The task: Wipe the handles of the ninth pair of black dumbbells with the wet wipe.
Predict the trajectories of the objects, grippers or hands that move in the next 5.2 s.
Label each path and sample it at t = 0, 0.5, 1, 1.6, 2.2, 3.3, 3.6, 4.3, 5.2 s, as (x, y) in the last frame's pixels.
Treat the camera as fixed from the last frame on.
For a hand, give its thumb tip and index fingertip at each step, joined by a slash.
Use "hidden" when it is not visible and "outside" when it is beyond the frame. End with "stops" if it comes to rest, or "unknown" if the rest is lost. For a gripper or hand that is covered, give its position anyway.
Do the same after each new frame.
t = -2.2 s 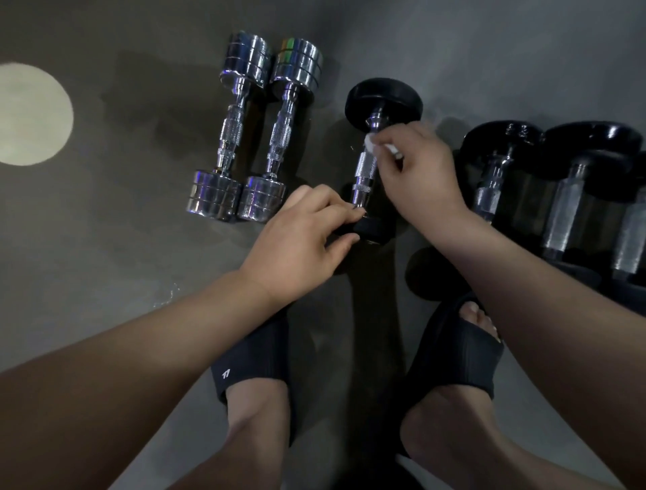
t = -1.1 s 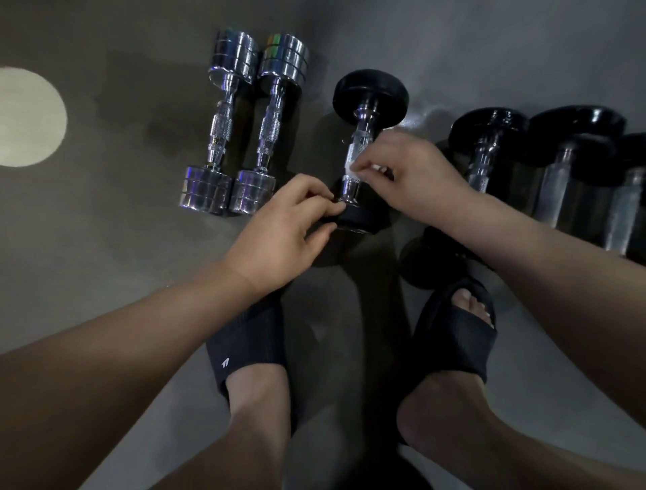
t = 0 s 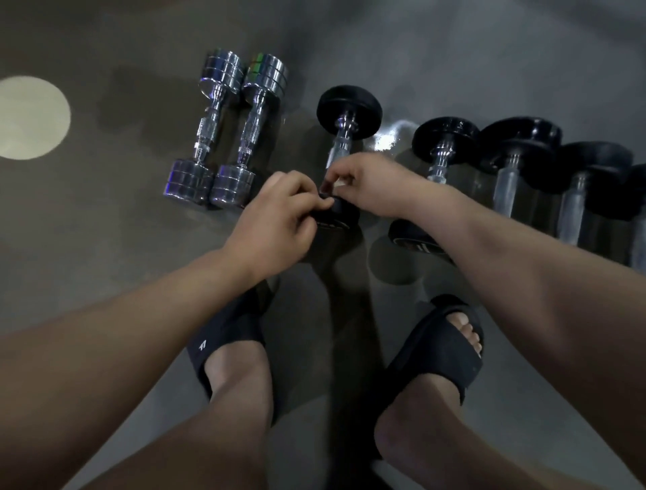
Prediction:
white wet wipe: (329, 188) (339, 168) (335, 160) (344, 157) (341, 171) (338, 169) (348, 146) (347, 137) (354, 149)
left hand: (308, 213)/(325, 204) (316, 215)/(324, 206) (322, 209)/(319, 191) (326, 207)/(320, 189) (325, 209)/(317, 191) (337, 211)/(311, 196) (339, 214)/(313, 199) (340, 212)/(314, 199) (346, 216)/(327, 202)
right hand: (334, 189)/(324, 189) (341, 171)/(334, 163) (339, 169)/(342, 165) (344, 159)/(342, 149) (339, 177)/(342, 171) (342, 168)/(339, 168) (352, 145)/(348, 146) (359, 135)/(351, 131) (362, 147)/(358, 150)

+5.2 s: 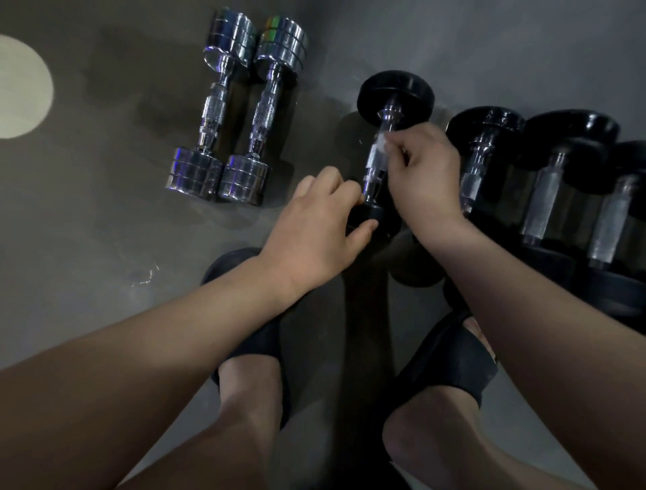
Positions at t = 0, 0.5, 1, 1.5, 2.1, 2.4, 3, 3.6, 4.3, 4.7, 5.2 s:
white wet wipe: (384, 142) (389, 135) (392, 129) (386, 145) (384, 177) (383, 182) (377, 200) (388, 197) (384, 194) (407, 177) (406, 169)
small black dumbbell with chrome handle: (380, 155) (385, 156) (388, 157) (387, 157) (393, 157) (394, 158) (396, 158) (405, 161) (408, 179) (409, 186) (415, 180)
left hand: (374, 223)/(353, 206) (356, 227)/(365, 205) (362, 228)/(372, 207) (359, 226)/(369, 204) (358, 232)/(379, 201) (347, 244)/(371, 216) (350, 242)/(373, 220) (364, 240)/(382, 226) (374, 242)/(377, 234) (376, 243)/(373, 237) (392, 232)/(389, 228)
right hand: (394, 141)/(388, 143) (401, 136)/(391, 135) (408, 129)/(396, 126) (399, 145)/(390, 144) (391, 174)/(382, 171) (390, 179)/(383, 177) (381, 196)/(370, 197) (396, 194)/(386, 194) (394, 191)/(384, 191) (434, 171)/(412, 169) (428, 160)/(415, 163)

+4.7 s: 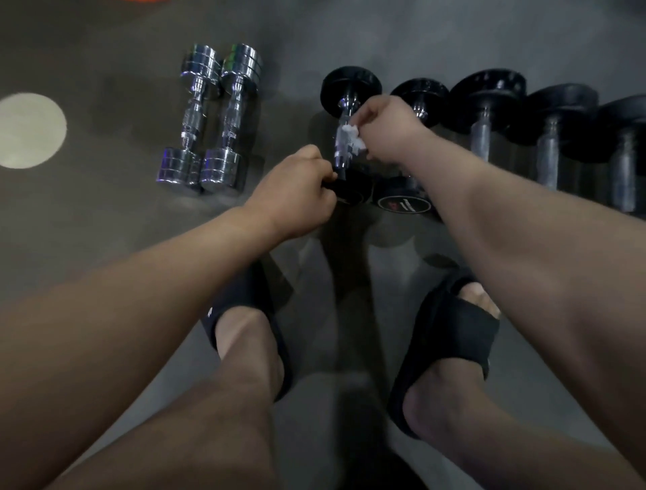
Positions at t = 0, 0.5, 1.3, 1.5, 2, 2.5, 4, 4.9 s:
white wet wipe: (350, 139) (349, 134) (345, 125) (343, 127) (347, 108) (344, 135) (348, 145) (334, 148)
small black dumbbell with chrome handle: (344, 136) (348, 131) (346, 118) (343, 118) (341, 121) (341, 123) (342, 120) (350, 122)
left hand: (327, 189)/(328, 190) (338, 176)/(339, 179) (334, 168)/(337, 180) (333, 172)/(338, 180) (328, 177)/(337, 179) (326, 180)/(338, 180) (340, 142)/(330, 130) (332, 151)/(331, 144)
right hand: (371, 132)/(351, 130) (365, 123)/(355, 128) (350, 121)/(348, 123) (347, 127)/(346, 131) (356, 109)/(353, 113) (348, 130)/(344, 129) (358, 148)/(359, 123) (349, 191)/(356, 172)

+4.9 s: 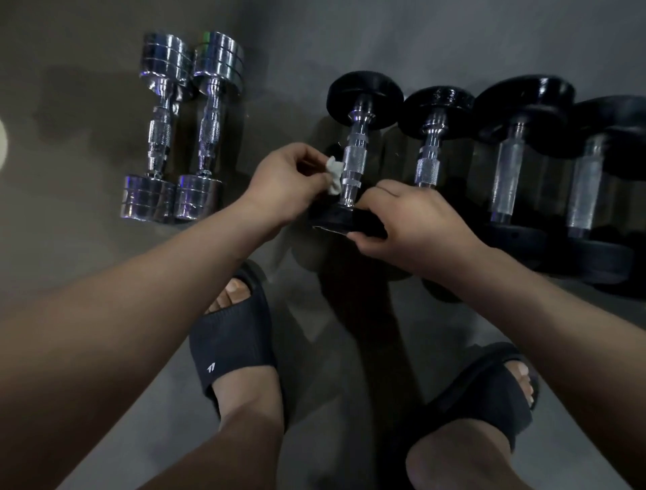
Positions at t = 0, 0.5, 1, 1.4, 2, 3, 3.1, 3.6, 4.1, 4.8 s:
white wet wipe: (334, 175) (334, 176) (344, 169) (341, 157) (361, 182) (356, 132) (355, 145) (367, 139) (349, 139) (361, 152)
left hand: (332, 179)/(330, 170) (334, 178)/(328, 173) (349, 185)/(335, 176) (345, 167)/(333, 168) (352, 193)/(356, 187) (359, 145)/(351, 137) (360, 149)/(360, 140) (373, 140)/(369, 141) (357, 137)/(355, 128) (365, 148)/(368, 146)

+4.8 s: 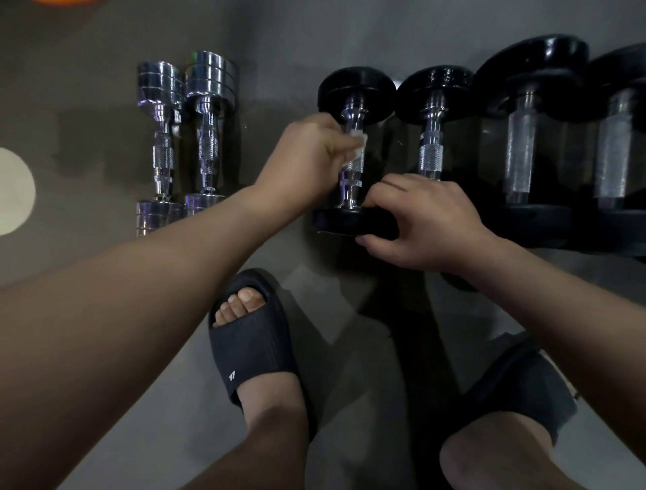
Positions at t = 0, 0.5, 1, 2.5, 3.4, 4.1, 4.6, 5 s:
white wet wipe: (356, 149) (354, 176) (356, 197) (338, 191) (355, 189) (371, 157) (373, 153) (390, 152)
left hand: (360, 144)/(364, 142) (345, 185)/(360, 180) (329, 197)/(359, 197) (341, 196)/(335, 191) (321, 229)/(327, 209) (323, 235)/(341, 200) (329, 238)/(341, 202) (328, 238)/(357, 200)
right hand: (362, 240)/(372, 210) (362, 240)/(373, 210) (362, 240)/(375, 213) (362, 238)/(381, 216) (364, 189)/(368, 185) (381, 160)/(377, 149) (375, 151)/(371, 145) (398, 147)/(390, 144)

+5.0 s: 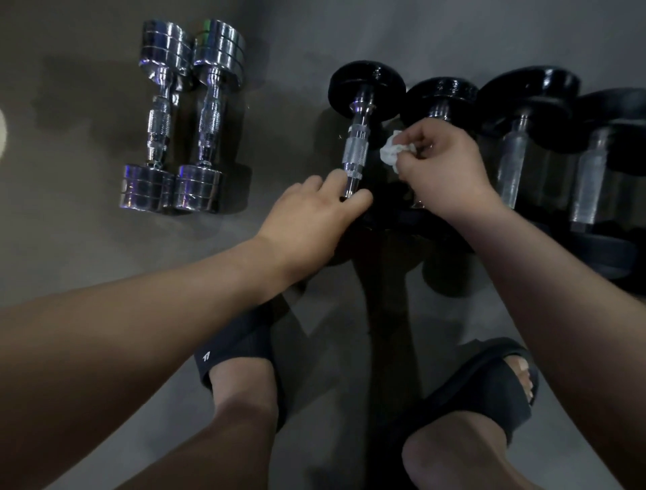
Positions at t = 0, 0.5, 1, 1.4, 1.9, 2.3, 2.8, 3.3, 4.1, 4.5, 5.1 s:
white wet wipe: (395, 152) (358, 142) (348, 152) (344, 165) (341, 185) (351, 158) (354, 149) (353, 115) (395, 134) (349, 146) (338, 167)
left hand: (323, 228)/(357, 194) (330, 226)/(337, 196) (334, 226)/(340, 195) (335, 226)/(339, 193) (327, 224)/(318, 193) (323, 224)/(319, 194) (317, 222)/(313, 196) (320, 225)/(317, 198) (340, 221)/(376, 187) (319, 221)/(326, 192) (324, 221)/(328, 194)
right hand: (403, 148)/(395, 144) (361, 140)/(361, 141) (353, 153)/(347, 151) (353, 161)/(349, 169) (342, 176)/(333, 180) (353, 156)/(345, 154) (365, 147)/(362, 145) (357, 114)/(355, 122) (403, 136)/(389, 126) (353, 146)/(349, 147) (349, 166)/(341, 166)

